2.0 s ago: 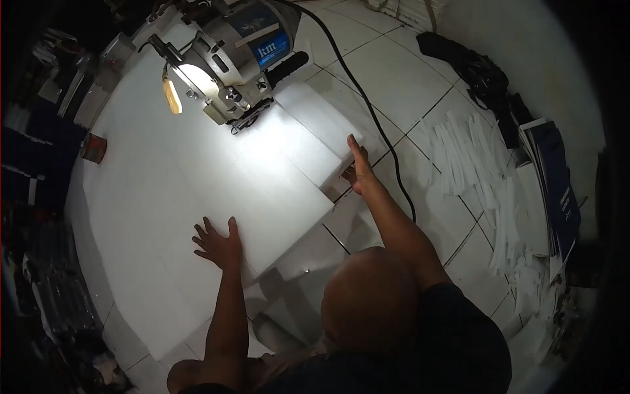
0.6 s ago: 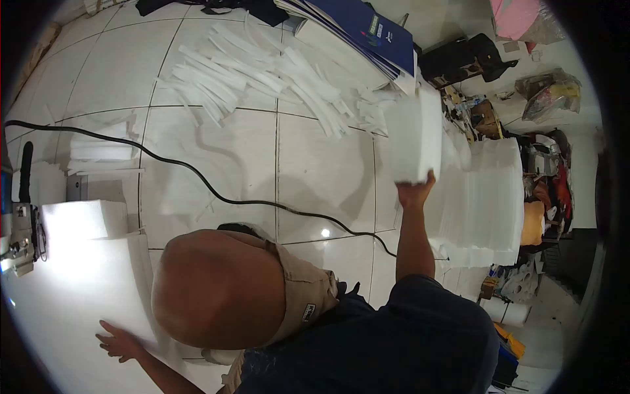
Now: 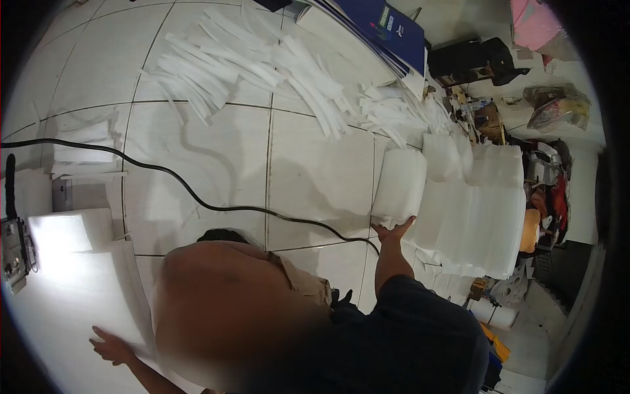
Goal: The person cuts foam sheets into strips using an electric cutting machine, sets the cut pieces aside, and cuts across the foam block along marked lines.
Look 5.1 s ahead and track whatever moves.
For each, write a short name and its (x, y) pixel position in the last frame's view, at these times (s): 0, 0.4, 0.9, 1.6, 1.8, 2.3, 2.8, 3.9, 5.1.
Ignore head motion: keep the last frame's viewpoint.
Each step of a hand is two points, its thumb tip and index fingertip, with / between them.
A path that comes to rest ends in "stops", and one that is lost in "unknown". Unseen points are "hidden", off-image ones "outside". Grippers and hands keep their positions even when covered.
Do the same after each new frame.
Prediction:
stack of white foam strips: (71, 231) (71, 231) (61, 227) (64, 224) (65, 221) (62, 228) (63, 221) (70, 219) (71, 197)
left hand: (93, 328)/(89, 341) (97, 326)/(92, 340) (95, 326)/(90, 342) (95, 325)/(90, 341) (96, 326)/(91, 342) (98, 241)/(121, 225) (85, 245)/(92, 227) (85, 244)/(95, 225) (91, 226)/(99, 210)
right hand: (415, 217)/(397, 224) (231, 207)/(230, 194) (72, 227)/(93, 202) (83, 233)/(86, 222) (85, 231)/(92, 225) (80, 236)/(90, 224) (55, 206)/(43, 181) (16, 199)/(9, 190) (15, 200)/(9, 190)

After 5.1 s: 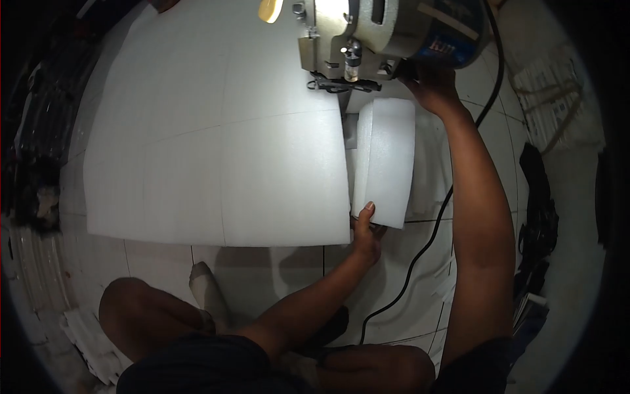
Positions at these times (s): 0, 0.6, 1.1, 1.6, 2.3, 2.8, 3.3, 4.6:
electric cutting machine: (389, 30) (350, 34) stops
stack of white foam strips: (387, 163) (394, 208) (374, 203) (466, 323) outside outside stops
thin white foam offcut: hidden hidden hidden hidden (396, 375) (411, 380) outside hidden
left hand: (368, 205)/(371, 199) (365, 252)/(378, 244) (358, 257)/(367, 256) (381, 330)/(400, 270) (370, 290)/(377, 272) (372, 292)/(379, 273) (372, 284)/(378, 264) (328, 319)/(323, 302)
right hand: (402, 76)/(409, 65) (383, 268)/(420, 240) (384, 250)/(394, 221) (454, 390)/(477, 352) outside (386, 364)/(406, 375) outside (445, 285)/(459, 265)

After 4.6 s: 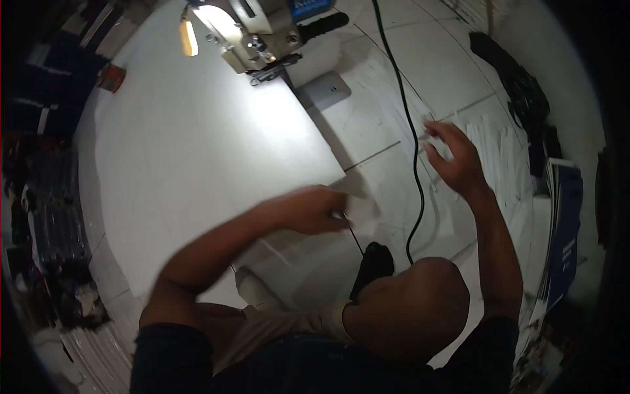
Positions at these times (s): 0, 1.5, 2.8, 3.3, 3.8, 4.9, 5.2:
electric cutting machine: (261, 28) (321, 18) (297, 32) (288, 70) (329, 85) (350, 223) (348, 264)
left hand: (348, 226)/(338, 216) (212, 242)/(203, 216) (140, 280)/(154, 267) (163, 283)/(154, 279) (161, 286)/(158, 282) (105, 250)/(101, 257) (118, 196)/(116, 190)
right hand: (430, 147)/(429, 123) (359, 99)/(366, 75) (349, 114)/(353, 96) (354, 170)/(370, 143) (353, 185)/(375, 163) (365, 275)/(381, 259) (361, 299)/(377, 276)

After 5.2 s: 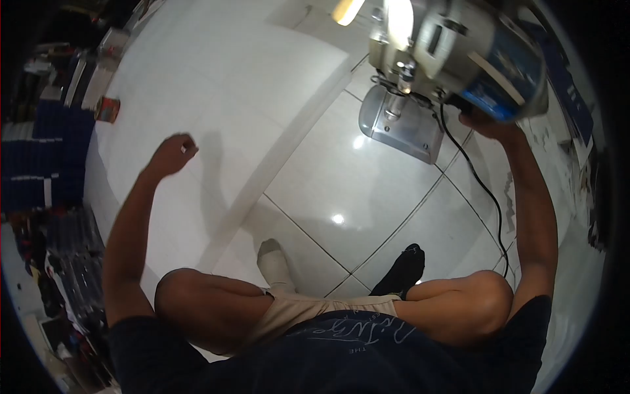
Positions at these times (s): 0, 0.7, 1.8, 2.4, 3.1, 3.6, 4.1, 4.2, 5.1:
electric cutting machine: (448, 59) (404, 116) (390, 126) (395, 123) (396, 118) (367, 126) (386, 111) (387, 111) (356, 120)
left hand: (197, 149)/(190, 148) (253, 136)/(245, 102) (286, 154)/(273, 119) (290, 155)/(277, 119) (297, 162)/(284, 125) unknown
right hand: (463, 117)/(461, 98) (389, 174)/(388, 147) (366, 191)/(380, 182) (369, 187)/(387, 182) (369, 184)/(385, 177) (348, 187)/(365, 179) (361, 183)/(375, 178) (362, 183)/(376, 176) (344, 186)/(356, 173)

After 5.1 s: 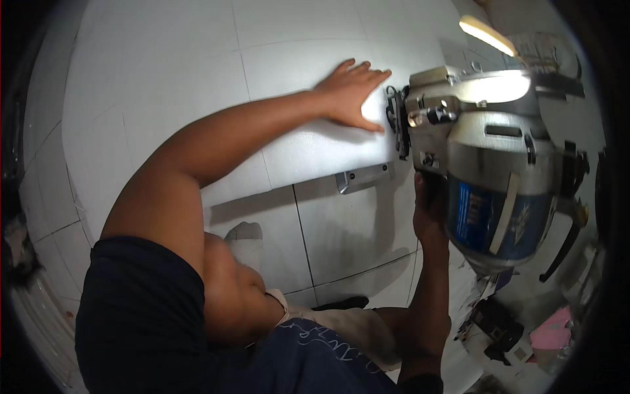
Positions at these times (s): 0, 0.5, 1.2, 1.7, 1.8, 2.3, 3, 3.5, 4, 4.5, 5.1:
electric cutting machine: (482, 143) (484, 147) (482, 146) (484, 149) (487, 148) (483, 145) (485, 135) (480, 140) (499, 166) (488, 178) (505, 182)
right hand: (421, 178)/(426, 174) (421, 177)/(425, 184) (422, 174)/(422, 182) (421, 173)/(423, 182) (418, 174)/(424, 171) (420, 174)/(428, 179) (407, 180)/(429, 176) (409, 204)/(426, 180) (435, 216)/(460, 190) (424, 233)/(442, 204) (423, 215)/(446, 206)

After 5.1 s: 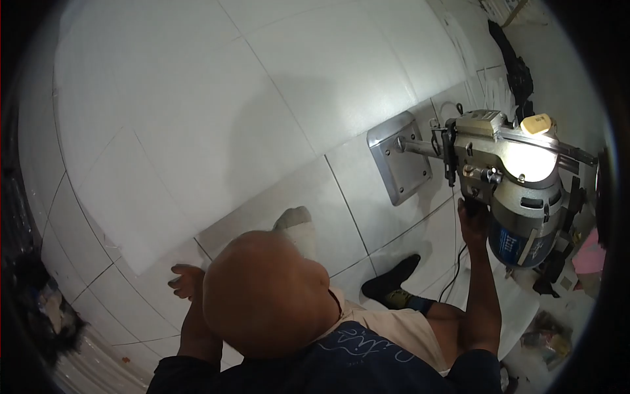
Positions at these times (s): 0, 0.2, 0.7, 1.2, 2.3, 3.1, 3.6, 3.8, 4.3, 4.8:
electric cutting machine: (512, 177) (510, 184) (506, 172) (506, 177) (460, 137) (521, 179) (523, 181) (522, 179) (524, 203) (524, 203)
left hand: (173, 270)/(172, 286) (174, 268)/(172, 287) (174, 268)/(171, 288) (169, 296)/(168, 292) (201, 192)/(177, 144) (123, 241)/(125, 214) (123, 229)/(125, 206) (122, 225)/(125, 207) (126, 214)/(143, 209) (124, 204)/(137, 198)
right hand: (457, 204)/(471, 194) (457, 206)/(469, 198) (459, 202)/(469, 192) (467, 204)/(480, 202) (466, 189)/(475, 175) (477, 202)/(479, 204) (477, 204)/(479, 205) (478, 204)/(479, 204) (361, 264)/(380, 240) (337, 131)/(339, 144)

